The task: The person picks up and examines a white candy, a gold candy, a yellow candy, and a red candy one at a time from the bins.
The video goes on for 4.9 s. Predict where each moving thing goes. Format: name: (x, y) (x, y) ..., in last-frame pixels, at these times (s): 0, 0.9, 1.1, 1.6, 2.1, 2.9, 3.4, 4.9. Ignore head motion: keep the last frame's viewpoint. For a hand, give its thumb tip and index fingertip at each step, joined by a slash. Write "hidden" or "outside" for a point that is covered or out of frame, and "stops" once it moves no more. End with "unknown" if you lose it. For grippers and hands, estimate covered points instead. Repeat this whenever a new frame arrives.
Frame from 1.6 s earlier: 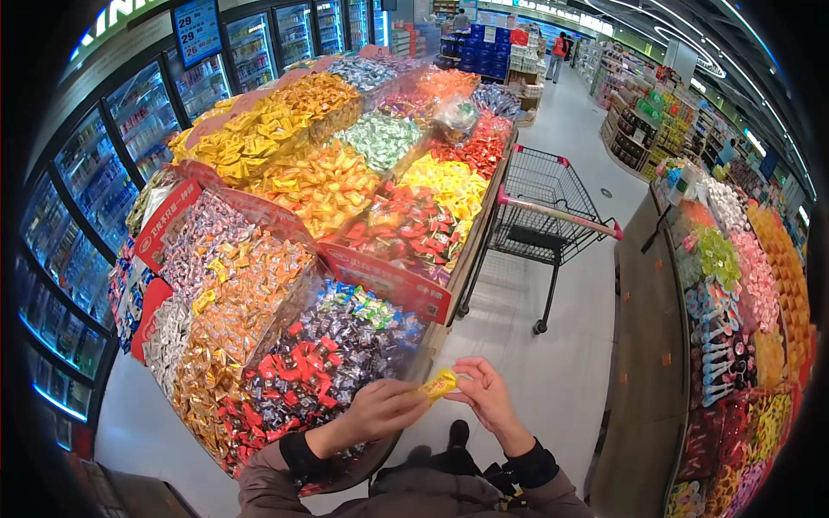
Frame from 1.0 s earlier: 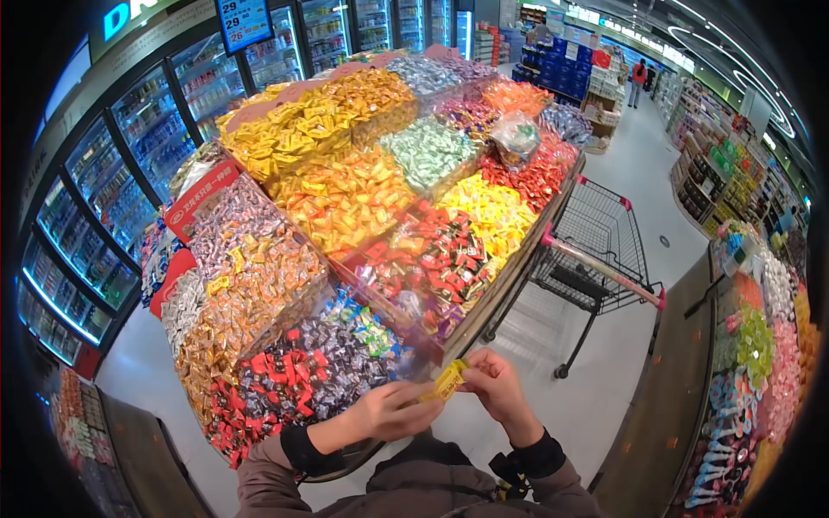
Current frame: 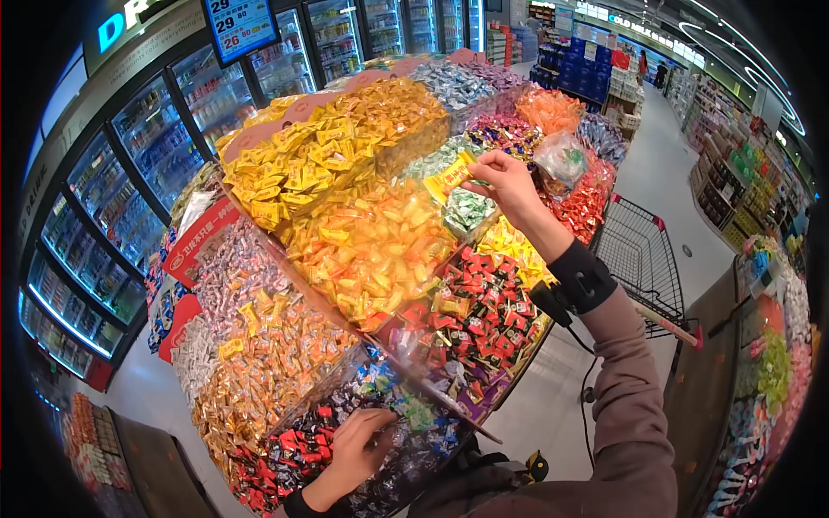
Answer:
yellow wrapped candy: (451, 176) (381, 122) (360, 118) hidden hidden hidden hidden hidden
left hand: (391, 433)/(391, 418) (439, 253)/(449, 229) (436, 238)/(442, 217) (431, 243)/(435, 225) (429, 267)/(431, 250) (429, 293)/(435, 272) (433, 295)/(437, 276) (425, 416)/(431, 402)
right hand: (473, 165)/(476, 167) (385, 119)/(387, 119) (367, 118)/(369, 118) (373, 137)/(373, 130) (362, 153)/(346, 149) (355, 143)/(349, 138) (350, 144)/(346, 122) (491, 315)/(491, 281)

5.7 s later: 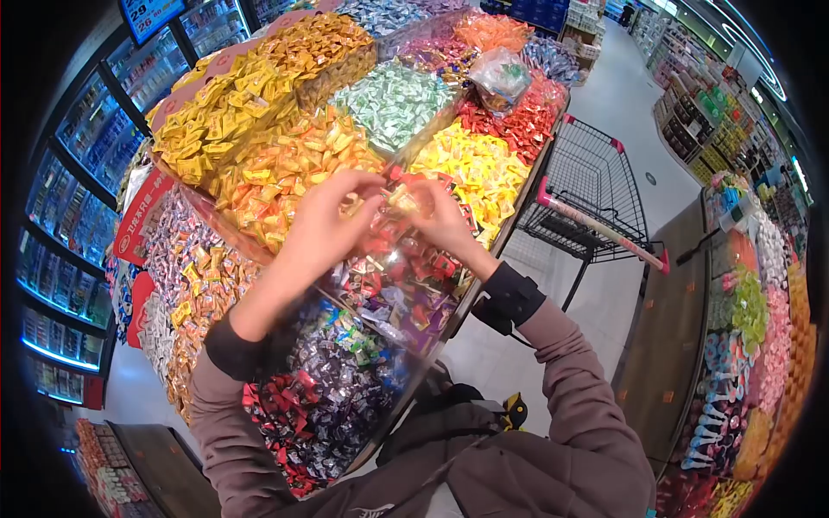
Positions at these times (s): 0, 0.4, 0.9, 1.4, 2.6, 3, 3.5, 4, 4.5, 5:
gold wrapped candy: (403, 201) (446, 157) (457, 153) (453, 160) (264, 97) hidden hidden hidden hidden hidden
left hand: (375, 210)/(378, 190) (437, 149)/(429, 140) (450, 139)/(446, 141) (447, 137)/(443, 137) (293, 115)/(285, 112) (318, 97)/(306, 92) (357, 61)/(347, 46) (405, 254)/(406, 226) (360, 399)/(356, 390) (334, 462)/(329, 453)
right hand: (410, 214)/(413, 190) (447, 172)/(462, 149) (462, 167)/(470, 150) (464, 169)/(468, 158) (475, 173)/(474, 164) (472, 187)/(472, 176) (474, 223)/(472, 212) (518, 302)/(518, 289) (499, 417)/(498, 405) (466, 480)/(465, 473)

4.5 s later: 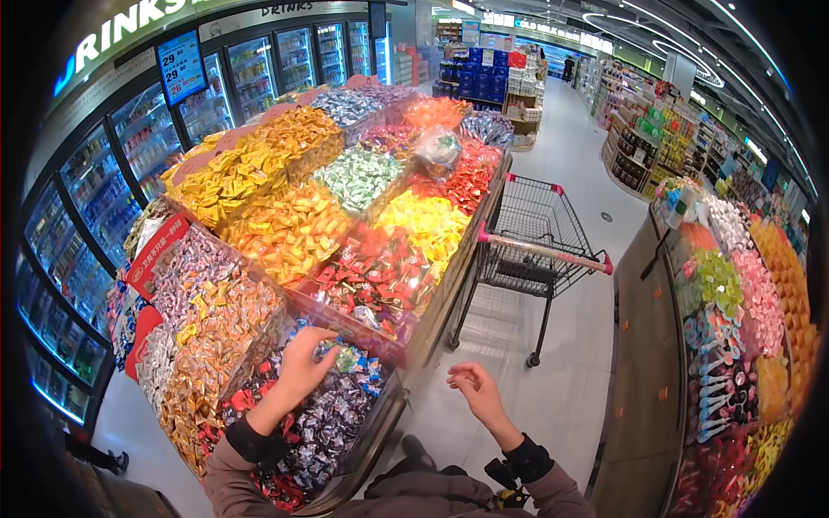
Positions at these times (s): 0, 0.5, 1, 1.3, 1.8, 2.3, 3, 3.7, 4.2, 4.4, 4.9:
left hand: (335, 348)/(332, 336) (315, 420)/(310, 408) (282, 443)/(278, 432) (251, 444)/(245, 430) (225, 456)/(223, 445) (215, 480)/(213, 472) (176, 466)/(176, 459) (155, 406)/(156, 400) (152, 390)/(152, 382) (155, 368)/(155, 360) (155, 336)/(154, 329)
right hand: (456, 378)/(454, 370) (442, 449)/(439, 443) (392, 476)/(389, 468) (332, 480)/(329, 473) (288, 501)/(287, 496) outside outside (171, 457)/(172, 448) (173, 459)/(177, 450) (175, 465)/(179, 456) (179, 464)/(182, 456)

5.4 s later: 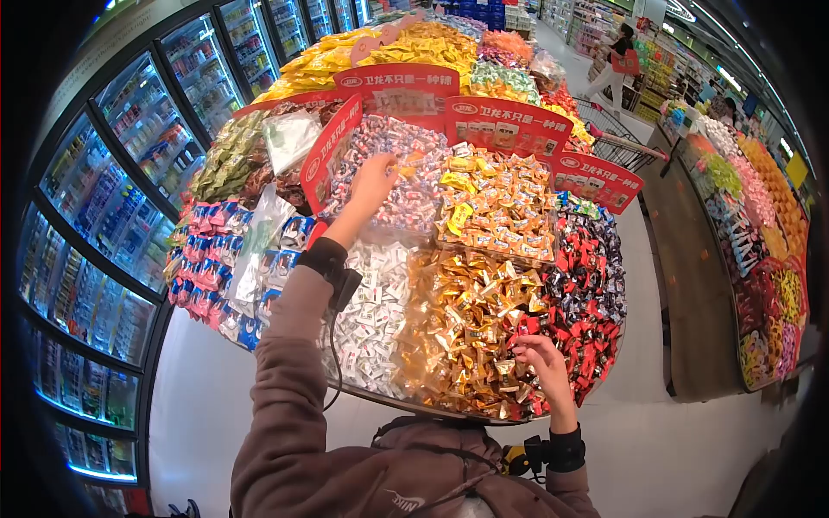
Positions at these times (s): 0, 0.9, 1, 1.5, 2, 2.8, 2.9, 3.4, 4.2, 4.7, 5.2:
orange-gold wrapped candy: (407, 171) (411, 162) (412, 161) (414, 156) (446, 188) (443, 292) (440, 290) (456, 278) (452, 280) (453, 298) (520, 337)
left hand: (396, 173)/(393, 163) (420, 151)/(417, 146) (419, 152)/(414, 147) (418, 148)/(409, 144) (425, 197)/(425, 194) (420, 273)/(425, 276) (421, 262)/(429, 264) (433, 244)/(440, 239) (445, 260)/(446, 260) (446, 276)/(448, 276) (515, 321)/(535, 313)
right hand: (527, 350)/(523, 339) (520, 330)/(515, 322) (520, 327)/(515, 319) (517, 326)/(511, 316) (511, 311)/(505, 303) (460, 301)/(461, 284) (453, 303)/(459, 291) (449, 300)/(464, 300) (461, 297)/(463, 299) (460, 308)/(466, 309) (528, 345)/(530, 340)

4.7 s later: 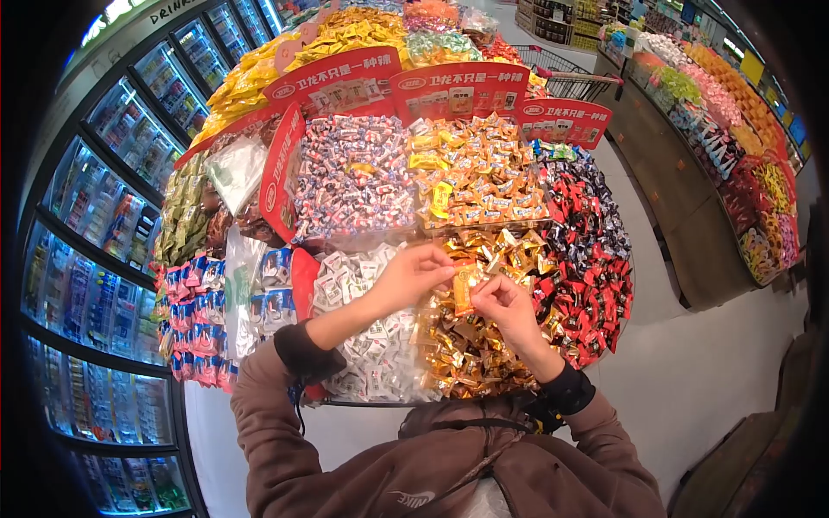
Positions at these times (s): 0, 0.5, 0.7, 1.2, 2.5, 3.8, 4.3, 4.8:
orange-gold wrapped candy: (464, 289) (547, 307) (599, 324) (705, 298) (641, 118) (448, 23) hidden hidden
left hand: (451, 270)/(452, 268) (539, 296)/(556, 282) (596, 318)/(607, 310) (706, 298)/(711, 288) (639, 122)/(637, 114) (457, 30)/(440, 24) (553, 6)/outside (552, 87)/(542, 72)
right hand: (475, 299)/(481, 297) (555, 313)/(555, 307) (604, 322)/(602, 317) (706, 293)/(701, 290) (664, 98)/(654, 102) (619, 67)/(613, 69) (629, 82)/(623, 86) (624, 148)/(620, 154)

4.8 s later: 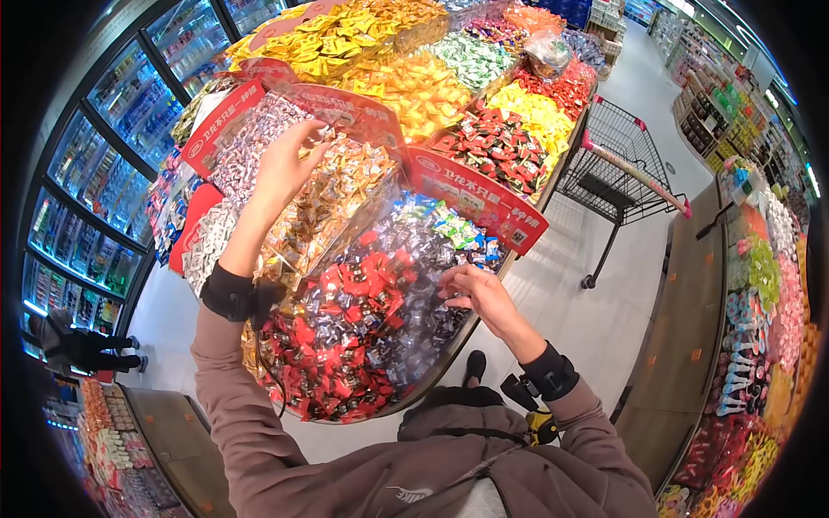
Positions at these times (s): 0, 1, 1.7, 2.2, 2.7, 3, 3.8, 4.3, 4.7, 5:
yellow candy in clear-edged wrapper: hidden hidden (429, 150) (491, 173) (496, 191) (500, 195) (506, 185) (510, 192) (493, 164) (464, 75)
left hand: (326, 147)/(323, 125) (321, 156)/(319, 144) (424, 161)/(422, 138) (468, 212)/(488, 202) (471, 233)/(485, 233) (477, 236)/(488, 238) (479, 185)/(480, 182) (485, 198)/(484, 194) (466, 188)/(464, 178) (444, 223)/(444, 209)
right hand: (459, 276)/(445, 279) (480, 276)/(465, 279) (486, 190)/(468, 194) (509, 173)/(501, 166) (518, 176)/(515, 172) (520, 179)/(520, 177) (534, 173)/(528, 165) (530, 171)/(524, 161) (510, 158)/(507, 133) (481, 72)/(477, 59)

